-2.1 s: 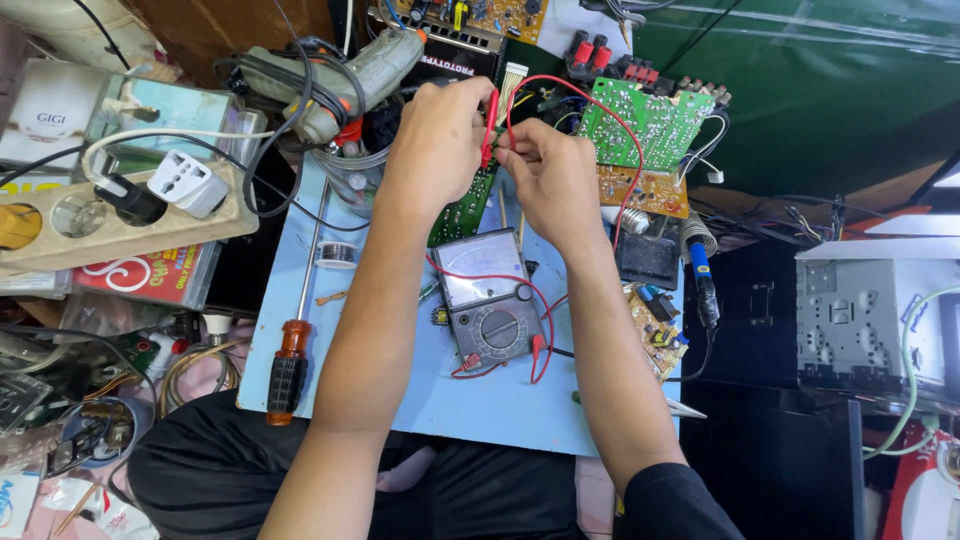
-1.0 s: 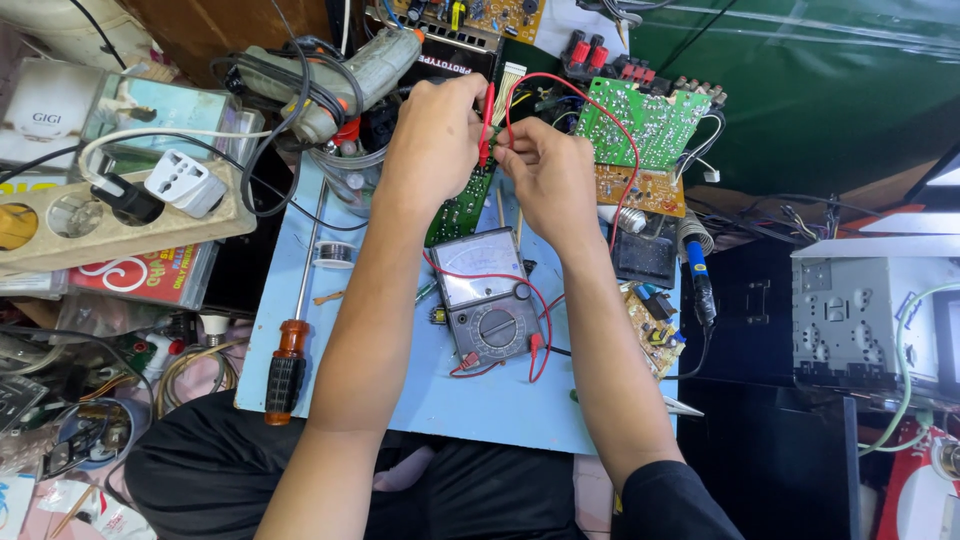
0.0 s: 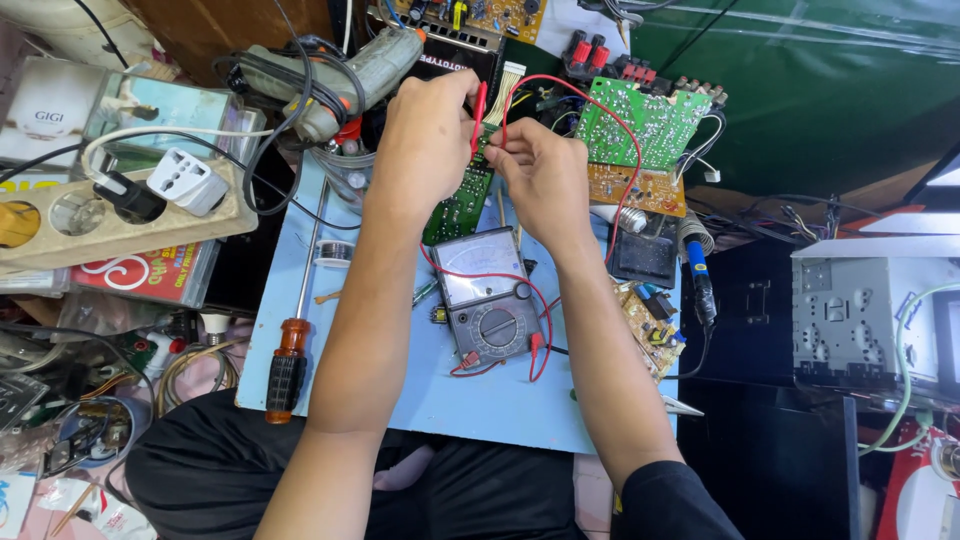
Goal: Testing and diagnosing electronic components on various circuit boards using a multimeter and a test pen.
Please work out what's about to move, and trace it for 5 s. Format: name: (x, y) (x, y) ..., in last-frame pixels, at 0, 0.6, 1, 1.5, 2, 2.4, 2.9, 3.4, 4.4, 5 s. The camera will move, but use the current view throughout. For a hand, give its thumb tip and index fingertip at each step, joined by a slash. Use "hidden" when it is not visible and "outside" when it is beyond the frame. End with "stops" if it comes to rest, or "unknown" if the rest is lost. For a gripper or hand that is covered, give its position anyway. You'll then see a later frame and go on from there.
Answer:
red multimeter probe: (478, 118) (481, 120) (477, 105) (511, 110) (532, 153) (535, 112) (507, 97) (475, 107) (506, 175) (522, 204)
red test lead wire: (617, 118) (618, 119) (618, 120) (628, 115) (640, 129) (643, 115) (619, 126) (594, 132) (619, 164) (621, 190)
analog multimeter: (487, 297) (487, 297) (487, 297) (487, 297) (487, 297) (487, 297) (486, 308) (498, 310) (505, 268) (522, 262)
left hand: (454, 127)/(463, 123) (457, 129)/(470, 121) (468, 110)/(466, 109) (501, 112)/(498, 120) (552, 136)/(536, 126) (550, 154)/(562, 69) (498, 125)/(514, 117) (480, 116)/(477, 40) (496, 192)/(505, 174) (515, 157)/(518, 138)
right hand: (489, 151)/(495, 151) (491, 153)/(495, 154) (506, 132)/(509, 136) (510, 162)/(500, 130) (523, 207)/(541, 204) (530, 173)/(545, 170) (435, 265)/(495, 213) (440, 300)/(493, 237) (493, 228)/(532, 210) (536, 236)/(549, 204)

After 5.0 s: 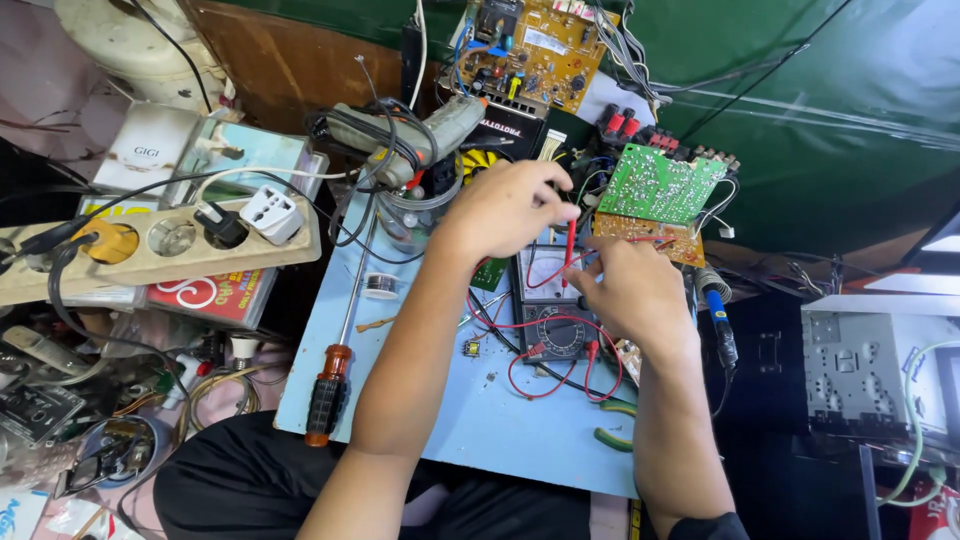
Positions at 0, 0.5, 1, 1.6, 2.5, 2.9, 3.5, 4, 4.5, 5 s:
red multimeter probe: (570, 249) (579, 280) stops
red test lead wire: (648, 240) (706, 229) stops
long green circuit board with ribbon connector: (490, 272) (509, 245) (511, 240) (532, 233) (521, 227) (512, 252) (515, 238) (524, 237) (523, 247) (515, 244)
clear test pen screwdriver: (483, 310) hidden hidden (523, 290) (649, 197) (610, 168) (603, 166) (631, 157) (647, 147) (643, 150)
left hand: (568, 208)/(567, 193) (507, 205)/(514, 176) (518, 203)/(518, 176) (550, 198)/(563, 179) (555, 179)/(563, 156) (556, 189)/(564, 179) (554, 184)/(562, 179) (564, 177)/(572, 175) (553, 177)/(561, 178) (550, 174)/(558, 176)
right hand: (576, 278)/(586, 250) (457, 334)/(448, 328) (460, 315)/(456, 324) (518, 306)/(513, 281) (700, 182)/(686, 167) (591, 170)/(609, 149) (597, 162)/(608, 134) (622, 159)/(643, 125) (627, 155)/(651, 130) (620, 158)/(648, 141)

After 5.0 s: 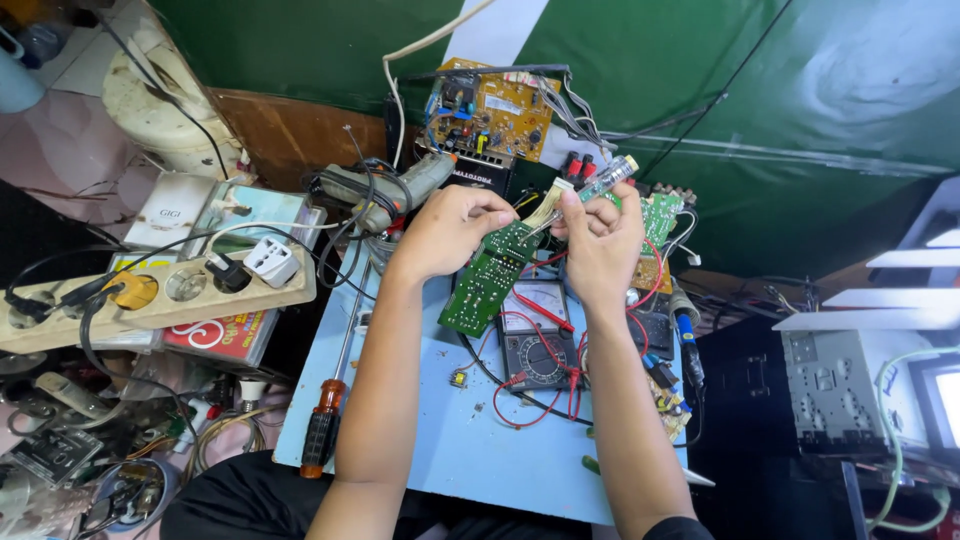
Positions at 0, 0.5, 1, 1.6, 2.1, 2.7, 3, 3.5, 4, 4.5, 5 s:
long green circuit board with ribbon connector: (490, 278) (488, 276) (482, 277) (481, 276) (476, 288) (473, 284) (477, 279) (490, 276) (506, 263) (497, 262) (498, 269)
clear test pen screwdriver: (591, 189) (579, 192) (576, 193) (584, 195) (460, 97) (465, 74) (474, 82) (596, 198) (606, 199) stops
left hand: (508, 213)/(517, 215) (499, 212)/(511, 214) (502, 209)/(513, 214) (501, 215)/(511, 218) (482, 219)/(474, 229) (491, 217)/(476, 229) (497, 215)/(502, 227) (511, 208)/(522, 209) (515, 187)/(524, 187) (506, 187)/(516, 184) (507, 194)/(519, 191)
right hand: (569, 197)/(594, 181) (564, 193)/(590, 176) (561, 196)/(587, 180) (571, 195)/(593, 182) (448, 94)/(462, 86) (454, 75)/(476, 59) (466, 80)/(489, 68) (594, 180)/(588, 164) (615, 189)/(621, 171) (625, 192)/(627, 175) (618, 187)/(625, 175)

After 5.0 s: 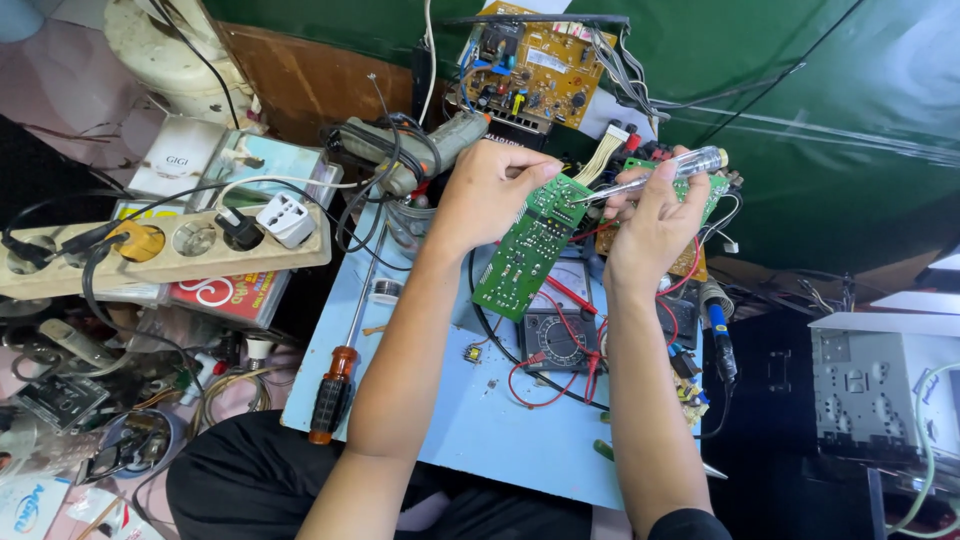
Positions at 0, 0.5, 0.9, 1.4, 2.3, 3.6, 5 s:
long green circuit board with ribbon connector: (531, 247) (535, 237) (558, 228) (541, 251) (556, 236) (526, 220) (568, 199)
clear test pen screwdriver: (657, 175) (660, 183) (624, 199) (632, 230) (611, 225) (604, 220) (670, 198)
left hand: (548, 166)/(561, 164) (557, 156)/(570, 156) (566, 158)/(581, 163) (572, 189)/(593, 166) (583, 187)/(595, 178) (555, 155)/(558, 144) (544, 167)/(549, 126)
right hand: (673, 166)/(678, 152) (685, 169)/(678, 157) (623, 171)/(612, 168) (574, 232)/(583, 207) (556, 216)/(568, 218) (557, 208)/(560, 221) (628, 169)/(622, 182)

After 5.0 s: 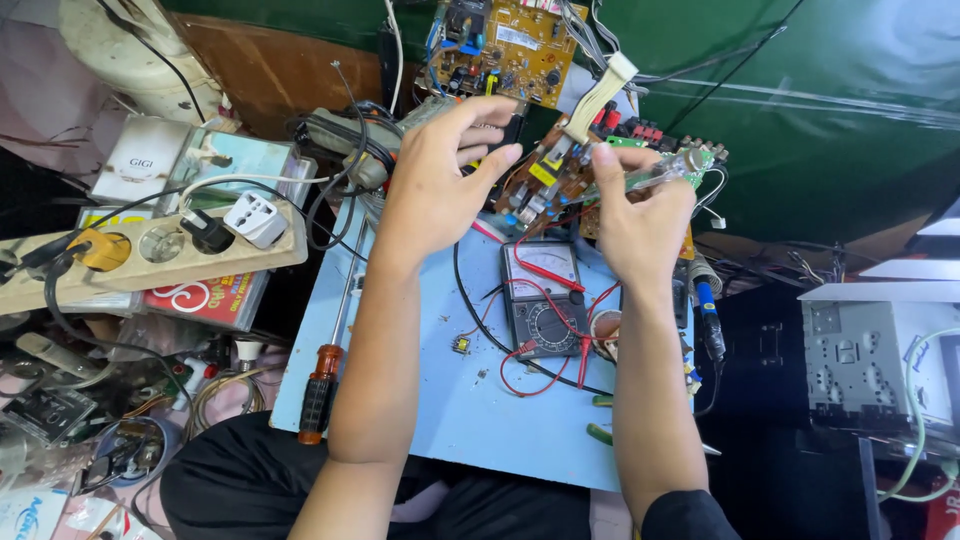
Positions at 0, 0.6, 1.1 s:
left hand: (513, 151)/(516, 106) (533, 215)/(527, 163) (351, 162)/(345, 155)
right hand: (602, 148)/(599, 162) (624, 139)/(617, 150) (604, 152)/(598, 165)

